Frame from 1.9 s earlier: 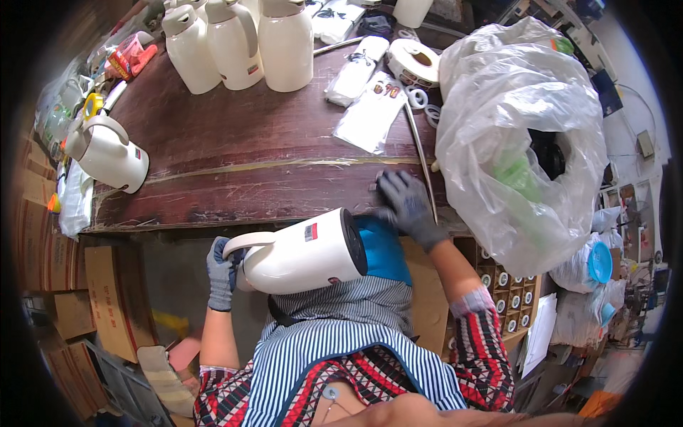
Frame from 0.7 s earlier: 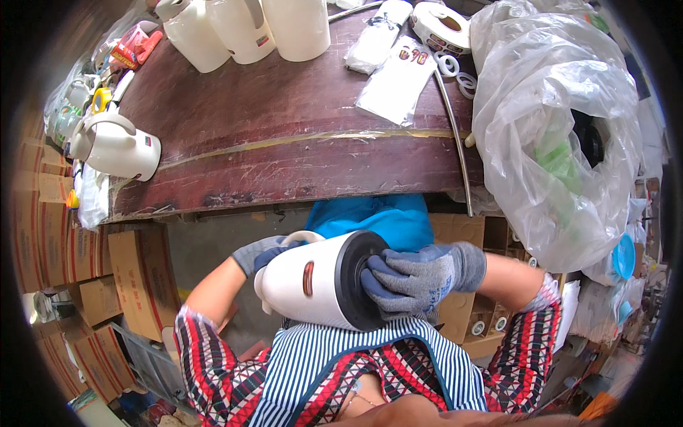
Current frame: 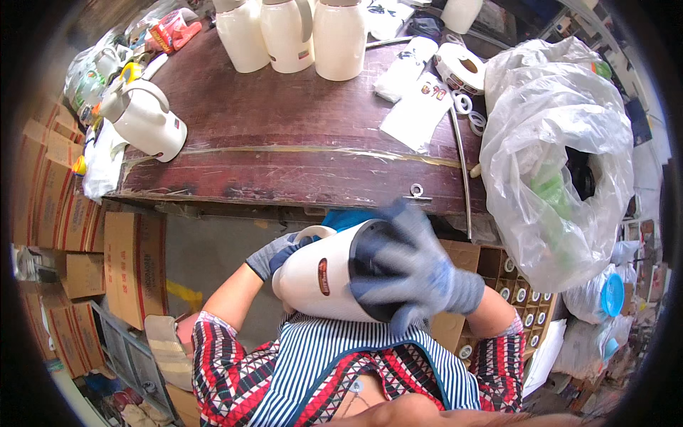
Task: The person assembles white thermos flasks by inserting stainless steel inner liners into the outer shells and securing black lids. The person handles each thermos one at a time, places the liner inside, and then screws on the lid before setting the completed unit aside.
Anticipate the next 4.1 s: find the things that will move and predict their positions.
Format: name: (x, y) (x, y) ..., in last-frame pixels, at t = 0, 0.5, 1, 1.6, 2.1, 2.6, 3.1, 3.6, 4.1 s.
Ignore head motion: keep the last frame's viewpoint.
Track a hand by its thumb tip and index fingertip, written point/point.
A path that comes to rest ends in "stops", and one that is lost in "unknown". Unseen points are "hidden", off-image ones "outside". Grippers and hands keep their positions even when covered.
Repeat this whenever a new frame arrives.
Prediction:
white thermos jug: (326, 275) (353, 250) (336, 248) (326, 243) (337, 238) (179, 134) (176, 125) (172, 116) (172, 116)
white thermos jug: (339, 38) (339, 38) (339, 38) (339, 38) (339, 38) (339, 38) (307, 40) (333, 199) (435, 260)
round black lid: (370, 271) (426, 255) (390, 236) (378, 239) hidden hidden hidden hidden hidden
shiny silver inner liner: hidden hidden hidden hidden hidden hidden hidden (456, 354) (507, 360)
small metal T-shaped key: (417, 195) (417, 195) (409, 200) (393, 232) (411, 233) (421, 197) (429, 164) stops
left hand: (317, 242)/(331, 236) (299, 216)/(295, 207) (277, 239)/(272, 233) (271, 223)/(269, 219) (275, 226)/(267, 221) (169, 97)/(170, 95) outside (255, 189)/(247, 159) (446, 328)/(482, 266)
right hand: (394, 338)/(359, 288) (432, 272)/(434, 216) (410, 211)/(414, 185) (397, 240)/(394, 221) (407, 235)/(404, 225) (421, 175)/(429, 160) (418, 253)/(427, 229) (456, 351)/(472, 348) (506, 372)/(527, 357)

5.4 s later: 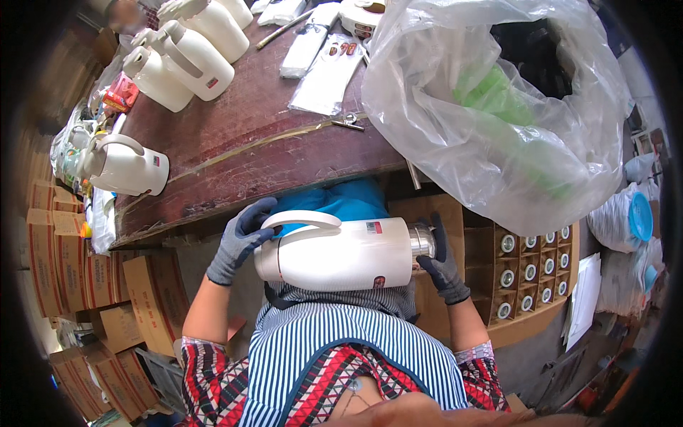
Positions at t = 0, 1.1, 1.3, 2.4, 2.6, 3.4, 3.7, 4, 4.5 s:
white thermos jug: (336, 254) (359, 258) (357, 265) (289, 273) (324, 287) (325, 280) (336, 279) (328, 278) (305, 236)
round black lid: hidden hidden hidden (542, 59) (358, 175) (319, 186) (320, 183) (307, 183) (318, 151)
shiny silver inner liner: (420, 244) hidden hidden (291, 269) (328, 288) (346, 288) (356, 288) (350, 286) (329, 227)
left hand: (274, 229)/(275, 202) (314, 226)/(312, 205) (309, 238)/(308, 214) (300, 218)/(309, 212) (317, 213)/(327, 206) (303, 217)/(313, 207) (312, 213)/(320, 204) (298, 207)/(311, 203) (254, 219)/(276, 216)
right hand: (420, 259)/(432, 217) (403, 272)/(399, 244) (403, 284)/(403, 252) (573, 61)/(563, 27) (390, 154)/(369, 127) (329, 212)/(324, 189) (326, 211)/(323, 189) (307, 202)/(295, 171) (332, 178)/(325, 168)

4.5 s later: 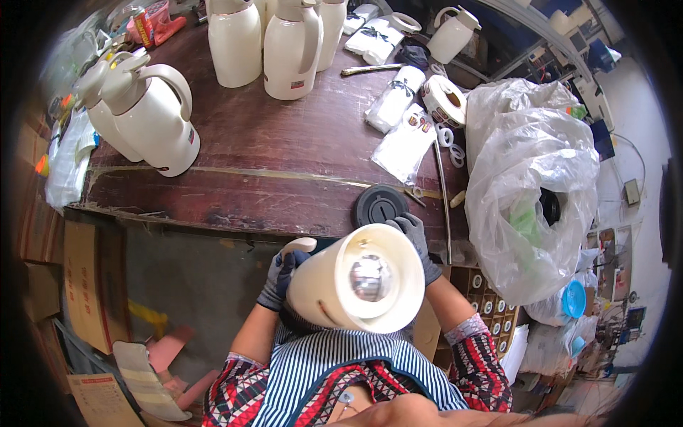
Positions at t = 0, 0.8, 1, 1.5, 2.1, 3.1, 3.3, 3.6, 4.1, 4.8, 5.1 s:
white thermos jug: (352, 283) (330, 279) (340, 272) (365, 302) (405, 293) (411, 309) (410, 298) (415, 298) (403, 304) (374, 306) (394, 304)
round black lid: (380, 208) (393, 282) (421, 279) (438, 309) (455, 304) (463, 323) hidden hidden hidden (432, 322) (423, 293)
left hand: (291, 251)/(306, 252) (271, 238)/(290, 233) (272, 236)/(276, 232) (297, 245)/(295, 239) (355, 277)/(361, 263) (352, 265)/(349, 265) (379, 288)/(371, 284) (385, 297)/(385, 292) (358, 283)/(348, 279) (325, 262)/(315, 258) (334, 272)/(328, 272)
right hand: (385, 237)/(383, 226) (386, 347)/(380, 287) (413, 339)/(419, 266) (443, 354)/(436, 285) (461, 291)/(451, 267) (480, 318)/(468, 282) (471, 293)/(439, 279) (468, 291)/(440, 280) (450, 308)/(426, 302) (452, 323)/(467, 281) (464, 293)/(455, 266)

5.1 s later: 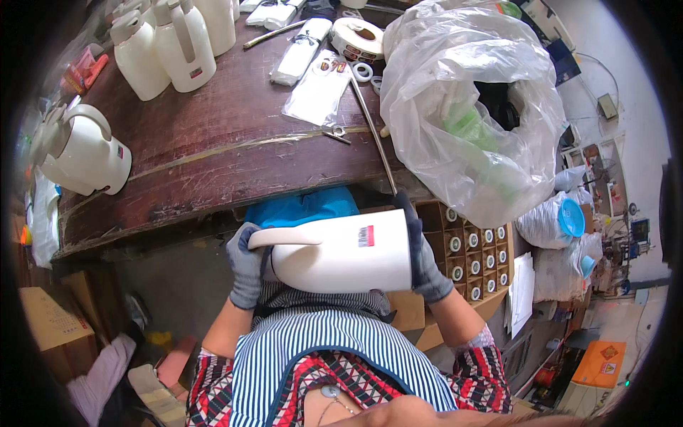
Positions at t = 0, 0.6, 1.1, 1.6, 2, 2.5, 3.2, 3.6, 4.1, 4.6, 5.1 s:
white thermos jug: (337, 253) (299, 219) (269, 230) (270, 236) (277, 244) (332, 239) (319, 261) (346, 274) (351, 270) (350, 272) (260, 224)
round black lid: (371, 234) (342, 184) (309, 200) (314, 208) (330, 219) (374, 217) (351, 237) (374, 286) (393, 274) hidden hidden
small metal T-shaped key: (337, 136) (336, 135) (329, 194) (319, 205) (328, 196) hidden hidden hidden (398, 273) hidden hidden
left hand: (269, 234)/(263, 236) (226, 231)/(232, 227) (202, 228)/(210, 223) (218, 223)/(221, 221) (220, 225)/(231, 216) (320, 253)/(314, 200) (319, 296)/(355, 215) (347, 299)/(359, 240) (332, 280)/(336, 222) (303, 251)/(301, 218) (201, 218)/(234, 192)
right hand: (411, 223)/(401, 197) (342, 136)/(340, 117) (338, 187)/(327, 174) (317, 199)/(304, 184) (336, 205)/(320, 200) (394, 224)/(380, 220) (368, 305)/(341, 301) (351, 271)/(339, 246) (411, 281)/(400, 271) (416, 284)/(422, 279) (364, 230)/(362, 232)

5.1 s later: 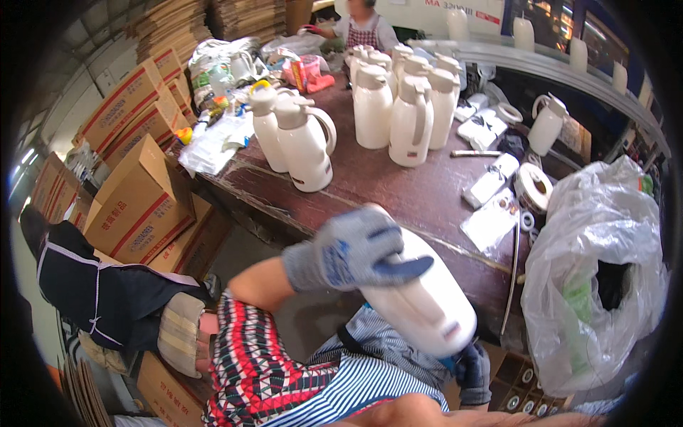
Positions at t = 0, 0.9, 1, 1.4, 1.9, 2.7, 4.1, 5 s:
white thermos jug: (418, 290) (306, 135) (305, 128) stops
white thermos jug: (411, 124) (411, 124) (411, 124) (397, 174) (409, 295) (489, 335) (457, 354) (469, 355)
shiny silver inner liner: hidden hidden hidden hidden (508, 401) (529, 414) hidden hidden
left hand: (392, 261)/(430, 261) (324, 106)/(331, 97) (367, 102)/(389, 80) (352, 123)/(361, 107) (389, 250)/(390, 241) outside/(549, 376) (432, 310)/(434, 292) (443, 316)/(446, 299)
right hand: (462, 346)/(459, 347) (491, 266)/(497, 258) (483, 272)/(497, 256) (463, 352)/(478, 335) (502, 405)/(514, 395) outside/(576, 411) (458, 378)/(470, 359) (451, 383)/(465, 365)

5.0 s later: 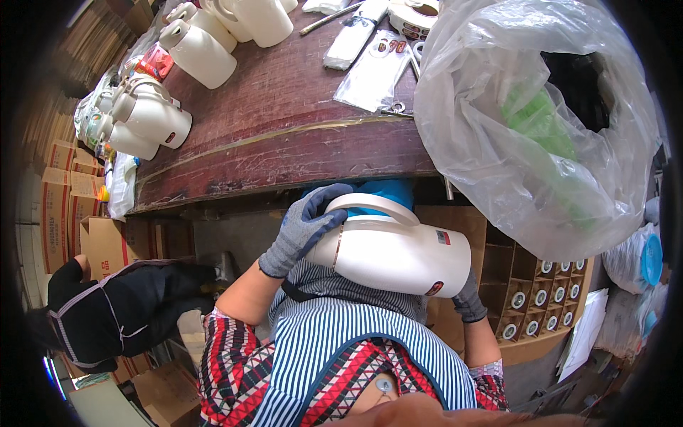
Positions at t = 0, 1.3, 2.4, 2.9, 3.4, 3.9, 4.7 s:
white thermos jug: (393, 254) (381, 249) (275, 219) (291, 214) (281, 209) (321, 243) (354, 271)
round black lid: hidden hidden hidden (569, 93) (381, 134) (379, 134) (338, 170)
shiny silver inner liner: hidden hidden (278, 217) (300, 218) (290, 214) (334, 238) (371, 292)
left hand: (345, 214)/(347, 190) (324, 204)/(328, 200) (287, 206)/(295, 194) (291, 213)/(294, 194) (295, 223)/(283, 194) (281, 202)/(295, 195) (338, 199)/(344, 189)
right hand: (429, 273)/(438, 245) (433, 278)/(438, 244) (510, 65)/(512, 62) (568, 146)/(572, 96) (366, 167)/(374, 130) (383, 141)/(378, 111) (333, 189)/(314, 163)

